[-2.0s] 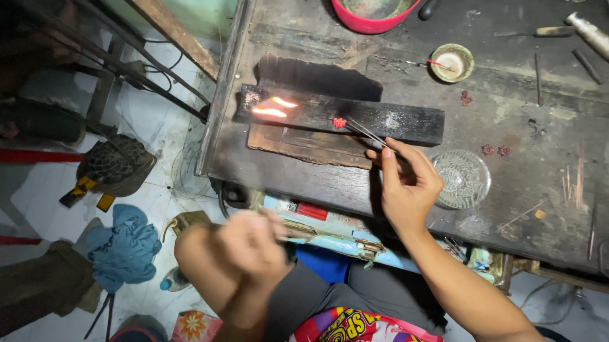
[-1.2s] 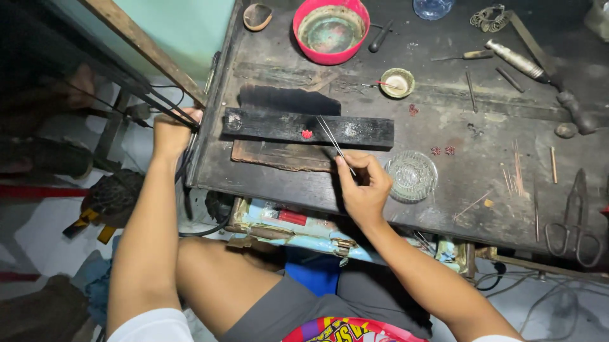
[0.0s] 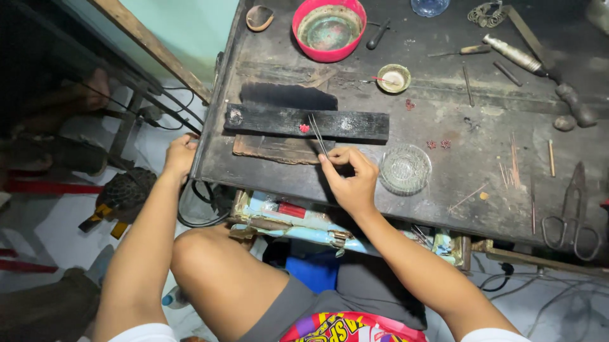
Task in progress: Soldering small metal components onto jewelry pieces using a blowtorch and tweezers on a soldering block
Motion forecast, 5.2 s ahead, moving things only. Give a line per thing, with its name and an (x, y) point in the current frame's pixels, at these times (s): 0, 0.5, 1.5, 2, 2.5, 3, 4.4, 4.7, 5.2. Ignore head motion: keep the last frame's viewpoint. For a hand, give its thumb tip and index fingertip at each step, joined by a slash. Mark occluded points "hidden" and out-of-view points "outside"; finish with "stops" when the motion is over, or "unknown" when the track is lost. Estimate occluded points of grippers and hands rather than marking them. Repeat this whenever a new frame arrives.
metal tweezers: (319, 138) (314, 140) (275, 113) (281, 112) (281, 113) (281, 112) (275, 116) stops
left hand: (214, 147)/(201, 140) (160, 130)/(144, 129) (271, 110)/(276, 112) (278, 110)/(282, 111) (276, 111)/(280, 112) (276, 110)/(281, 111) (269, 115)/(274, 117) stops
right hand: (322, 156)/(333, 165) (318, 157)/(327, 167) (304, 169)/(307, 172) stops

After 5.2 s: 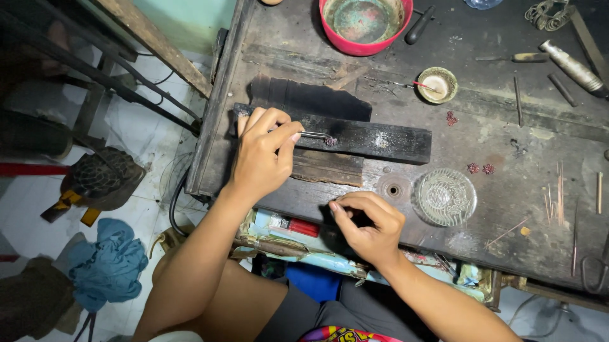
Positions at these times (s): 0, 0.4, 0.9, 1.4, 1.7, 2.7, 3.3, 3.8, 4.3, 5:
metal tweezers: (303, 133) (302, 133) (302, 133) (302, 134) (302, 134) (303, 129) (311, 164) (355, 186) (354, 181) (349, 200)
left hand: (297, 134)/(303, 134) (296, 134)/(302, 134) (297, 134)/(301, 133) (296, 136)/(302, 134) (298, 135)/(302, 135) (293, 131)/(300, 128) (318, 164)/(314, 162) (354, 189)/(361, 189) (358, 189)/(357, 179) (357, 201)/(359, 194)
right hand: (334, 202)/(337, 205) (335, 202)/(338, 206) (334, 202)/(337, 205) (335, 202)/(338, 205) (334, 202)/(337, 205) (333, 208)/(336, 212) (308, 293)/(310, 282) unknown

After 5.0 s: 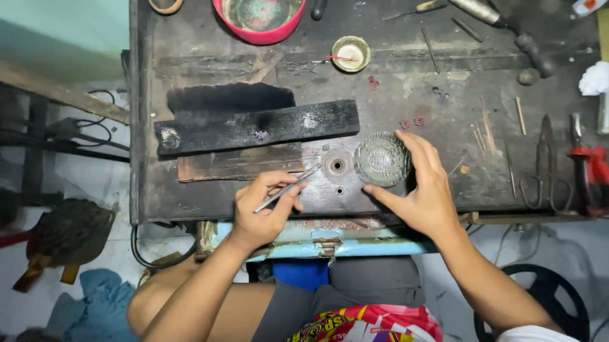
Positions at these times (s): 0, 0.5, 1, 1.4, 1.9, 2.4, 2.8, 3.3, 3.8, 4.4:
metal tweezers: (286, 189) (274, 205) (281, 203) (280, 204) (280, 203) (261, 199) (205, 159) (188, 154) (200, 161) (203, 161)
round patterned glass dish: (383, 159) (317, 184) (316, 186) (315, 186) (315, 185) (323, 181) (386, 156) (391, 153) stops
left hand: (295, 188)/(295, 181) (292, 197)/(286, 199) (293, 194)/(292, 198) (293, 194)/(291, 197) (293, 194)/(291, 197) (272, 191)/(271, 193) (220, 154)/(217, 157) (203, 147)/(201, 148) (209, 153)/(208, 154) (212, 151)/(211, 152)
right hand: (370, 190)/(398, 133) (315, 214)/(326, 154) (307, 213)/(325, 158) (305, 211)/(325, 160) (305, 211)/(324, 160) (316, 209)/(336, 154) (370, 178)/(412, 131) (372, 175)/(413, 147) (275, 233)/(274, 217) (262, 217)/(264, 211)

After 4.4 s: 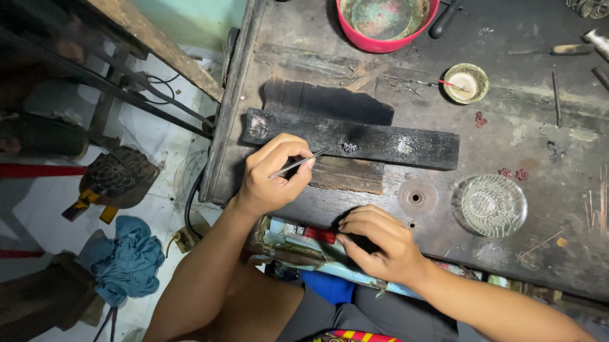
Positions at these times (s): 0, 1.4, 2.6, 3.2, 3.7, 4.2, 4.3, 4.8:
metal tweezers: (297, 164) (304, 164) (303, 161) (303, 159) (309, 162) (307, 152) (307, 151) (316, 138)
left hand: (308, 157)/(307, 158) (318, 156)/(318, 158) (317, 154)/(317, 157) (318, 152)/(318, 153) (327, 155)/(327, 156) (320, 148)/(320, 148) (320, 145)/(320, 146) (328, 137)/(331, 138)

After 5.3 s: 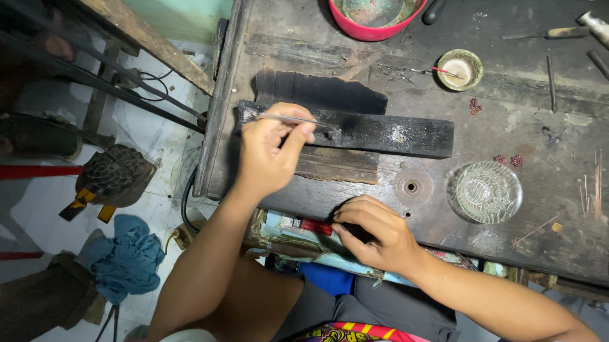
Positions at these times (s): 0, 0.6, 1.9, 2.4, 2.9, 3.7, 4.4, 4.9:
metal tweezers: (295, 121) (280, 108) (306, 152) (308, 151) (309, 151) (304, 154) (299, 167) (274, 130)
flower-shaped metal jewelry piece: (334, 134) (322, 126) stops
left hand: (308, 122)/(311, 119) (295, 109)/(295, 109) (320, 146)/(322, 147) (322, 144)/(323, 145) (323, 144)/(325, 144) (318, 149)/(321, 152) (310, 164)/(312, 164) (286, 128)/(284, 124)

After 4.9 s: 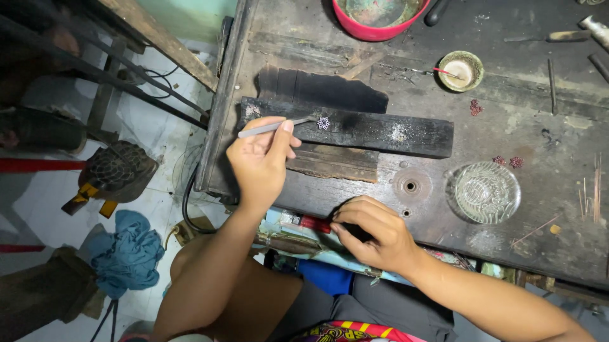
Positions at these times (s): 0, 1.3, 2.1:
metal tweezers: (276, 126) (312, 144) (299, 136)
flower-shaped metal jewelry piece: (324, 123) (344, 128) (341, 135)
left hand: (288, 125)/(286, 121) (323, 140)/(325, 139) (306, 133)/(307, 133)

